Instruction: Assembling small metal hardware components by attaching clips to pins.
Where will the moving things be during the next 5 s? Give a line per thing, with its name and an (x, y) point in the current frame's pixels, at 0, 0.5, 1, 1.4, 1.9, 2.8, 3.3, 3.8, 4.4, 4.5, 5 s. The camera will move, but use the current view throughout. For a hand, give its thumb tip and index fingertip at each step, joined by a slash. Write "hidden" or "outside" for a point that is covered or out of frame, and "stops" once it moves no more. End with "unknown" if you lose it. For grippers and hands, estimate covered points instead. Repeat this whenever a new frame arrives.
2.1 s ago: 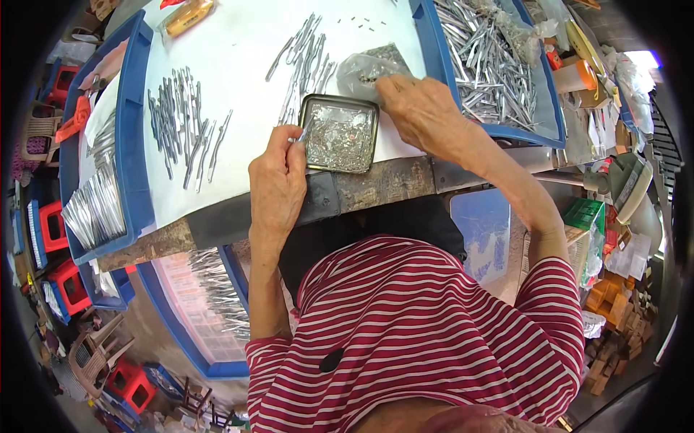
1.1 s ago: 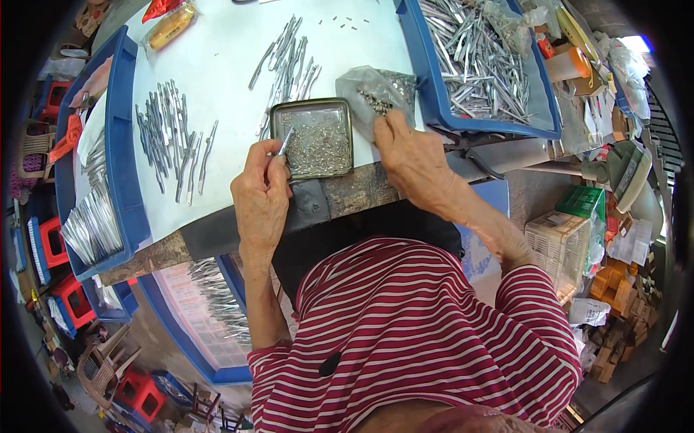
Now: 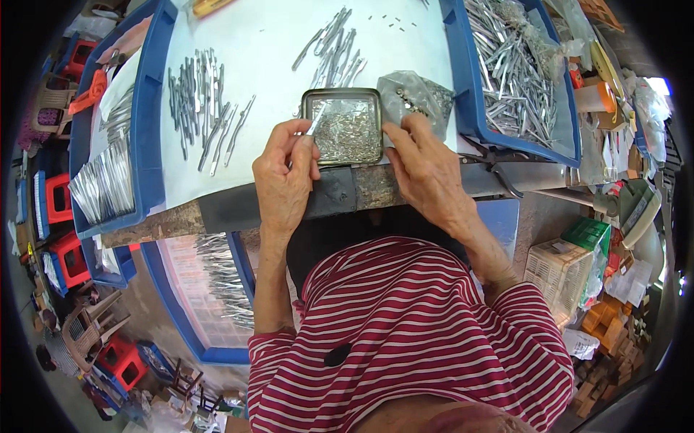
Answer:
thin silver metal strip: (313, 127) (346, 126) (362, 116) (365, 114) (380, 111) (387, 112) (392, 111) (387, 107) (386, 104) (386, 104) (396, 99)
left hand: (307, 140)/(311, 128) (338, 137)/(343, 125) (356, 127)/(359, 117) (357, 126)/(360, 116) (372, 124)/(375, 114) (379, 125)/(383, 116) (381, 128)/(386, 115) (379, 121)/(384, 109) (380, 119)/(384, 107) (381, 118)/(384, 106) (390, 113)/(394, 101)
right hand: (395, 152)/(387, 128) (421, 119)/(417, 107) (408, 113)/(402, 98) (411, 112)/(408, 104) (396, 122)/(396, 111) (393, 123)/(399, 109) (400, 121)/(413, 100) (398, 111)/(407, 91) (401, 106)/(402, 83) (401, 105)/(401, 83) (410, 100)/(406, 83)

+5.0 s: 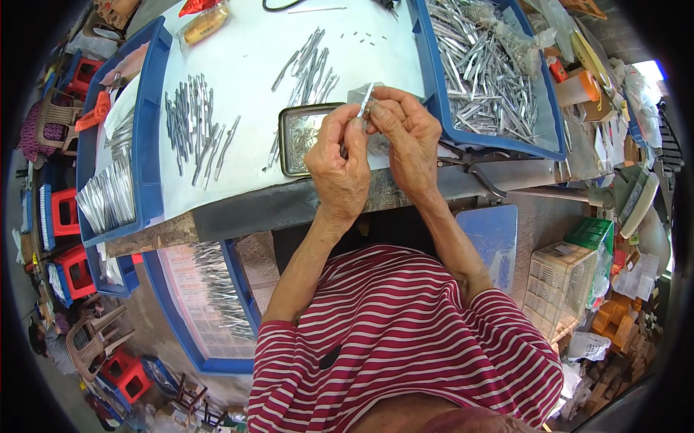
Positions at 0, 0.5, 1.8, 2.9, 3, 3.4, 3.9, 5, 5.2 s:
thin silver metal strip: (362, 109) (376, 113) (379, 120) hidden hidden hidden hidden hidden hidden
thin silver metal strip: hidden hidden hidden hidden hidden (271, 75) (265, 85) (308, 129) (315, 134)
left hand: (357, 123)/(360, 111) (367, 123)/(370, 112) (370, 131)/(372, 120) (276, 77)/(273, 71) (280, 74)/(277, 66) (261, 81)/(254, 71) (258, 93)/(263, 86) (308, 146)/(309, 122) (315, 151)/(316, 130)
right hand: (375, 109)/(373, 94) (384, 105)/(381, 95) (382, 117)/(383, 128) (391, 124)/(393, 124) (393, 125)/(395, 125) (345, 144)/(346, 139) (334, 152)/(329, 146) (328, 129)/(326, 120) (331, 124)/(330, 114)

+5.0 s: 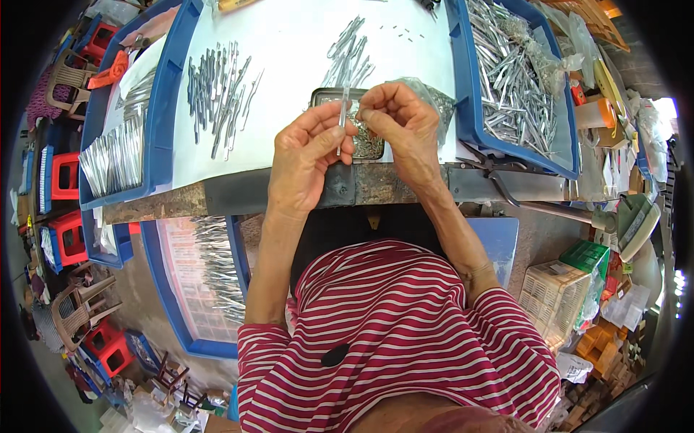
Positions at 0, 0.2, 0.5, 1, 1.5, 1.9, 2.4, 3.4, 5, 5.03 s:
thin silver metal strip: (344, 111) (349, 117) (352, 117) (354, 119) (357, 118) (359, 119) stops
left hand: (342, 128)/(344, 105) (348, 134)/(350, 113) (349, 141)/(351, 117) (345, 145)/(350, 123) (345, 134)/(350, 123) (348, 137)/(352, 127) (352, 137)/(357, 130) (344, 133)/(354, 125) (352, 135)/(356, 128) (351, 135)/(356, 128)
right hand: (365, 114)/(364, 105) (369, 109)/(369, 100) (371, 109)/(375, 101) (372, 115)/(378, 108) (371, 119)/(377, 112) (374, 120)/(382, 117) (378, 120)/(387, 113) (382, 93)/(372, 91) (378, 121)/(380, 114) (377, 121)/(380, 115)

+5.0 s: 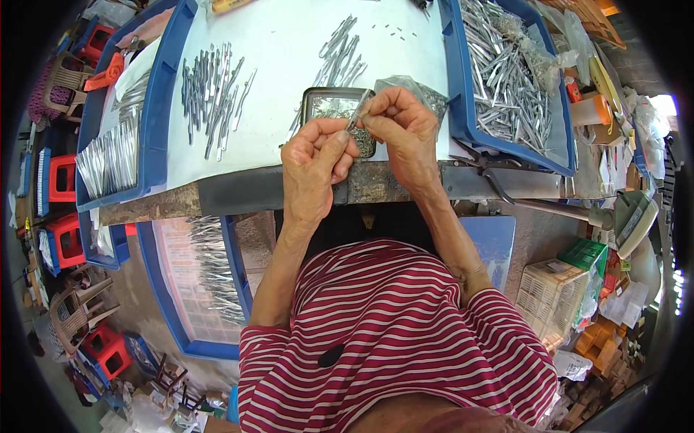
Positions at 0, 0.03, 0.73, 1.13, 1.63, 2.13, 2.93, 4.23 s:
thin silver metal strip: (355, 116) (355, 116) (355, 117) (351, 118) (355, 119) (352, 121) (370, 120) (360, 119)
left hand: (344, 133)/(348, 126) (344, 133)/(348, 126) (350, 137)/(350, 126) (346, 137)/(348, 129) (347, 138)/(347, 128) (344, 137)/(349, 130) (359, 133)/(360, 135) (350, 133)/(355, 122)
right hand: (370, 119)/(372, 112) (370, 119)/(372, 113) (366, 119)/(372, 115) (363, 117)/(372, 105) (367, 117)/(375, 103) (415, 108)/(415, 100) (412, 116)/(409, 109) (372, 130)/(375, 117)

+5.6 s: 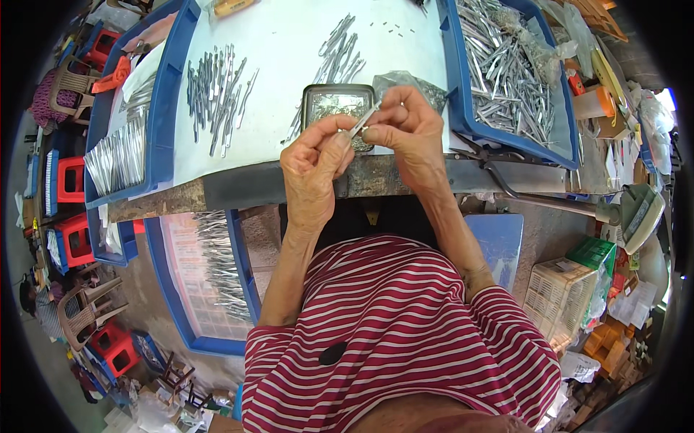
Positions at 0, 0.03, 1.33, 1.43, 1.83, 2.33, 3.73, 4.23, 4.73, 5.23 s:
thin silver metal strip: (360, 123) (361, 123) (350, 114) (345, 112) (350, 123) (333, 119) hidden hidden hidden hidden
thin silver metal strip: hidden hidden hidden hidden hidden hidden hidden hidden (307, 76) (286, 69)
left hand: (347, 136)/(355, 122) (346, 135)/(354, 121) (340, 124)/(345, 112) (336, 123)/(340, 111) (341, 134)/(344, 120) (323, 130)/(327, 118) (306, 75)/(304, 70) (307, 70)/(306, 65) (299, 82)/(301, 76) (282, 74)/(286, 70)
right hand: (367, 131)/(381, 104) (366, 130)/(379, 102) (365, 110)/(352, 105) (356, 115)/(349, 106) (355, 124)/(356, 127) (354, 120)/(352, 127) (338, 131)/(338, 127) (343, 137)/(341, 129) (342, 128)/(343, 125) (341, 125)/(342, 120)

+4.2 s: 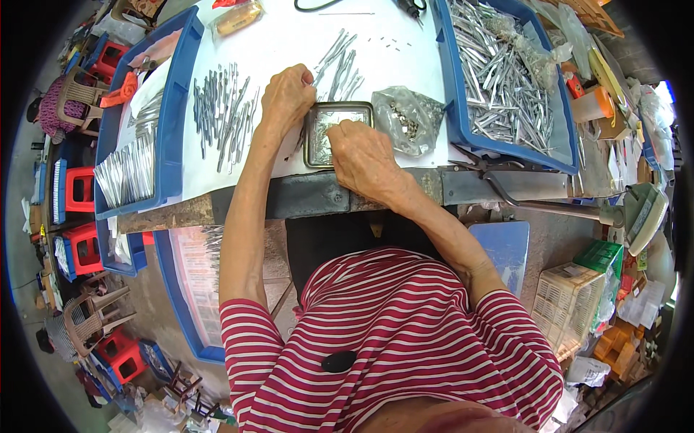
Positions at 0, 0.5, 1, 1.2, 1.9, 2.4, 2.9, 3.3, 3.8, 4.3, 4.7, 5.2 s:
thin silver metal strip: hidden (308, 94) (287, 88) (296, 90) (335, 129) (339, 135) (343, 134) (345, 136) (345, 136) (352, 138) stops
left hand: (307, 88)/(307, 83) (300, 100)/(302, 94) (284, 93)/(287, 89) (293, 99)/(299, 96) (329, 133)/(337, 125) (337, 139)/(339, 131) (341, 145)/(342, 140) (338, 146)/(336, 140) (335, 142)/(344, 141) (346, 154)/(346, 144) stops
right hand: (343, 153)/(341, 145) (342, 145)/(343, 142) (341, 142)/(342, 138) (342, 140)/(341, 135) (352, 130)/(348, 123) (354, 134)/(354, 127) (354, 137)/(357, 131) (358, 139)/(362, 128) (362, 131)/(360, 115) (376, 122)/(369, 121) (408, 121)/(405, 113) (401, 113)/(395, 108)

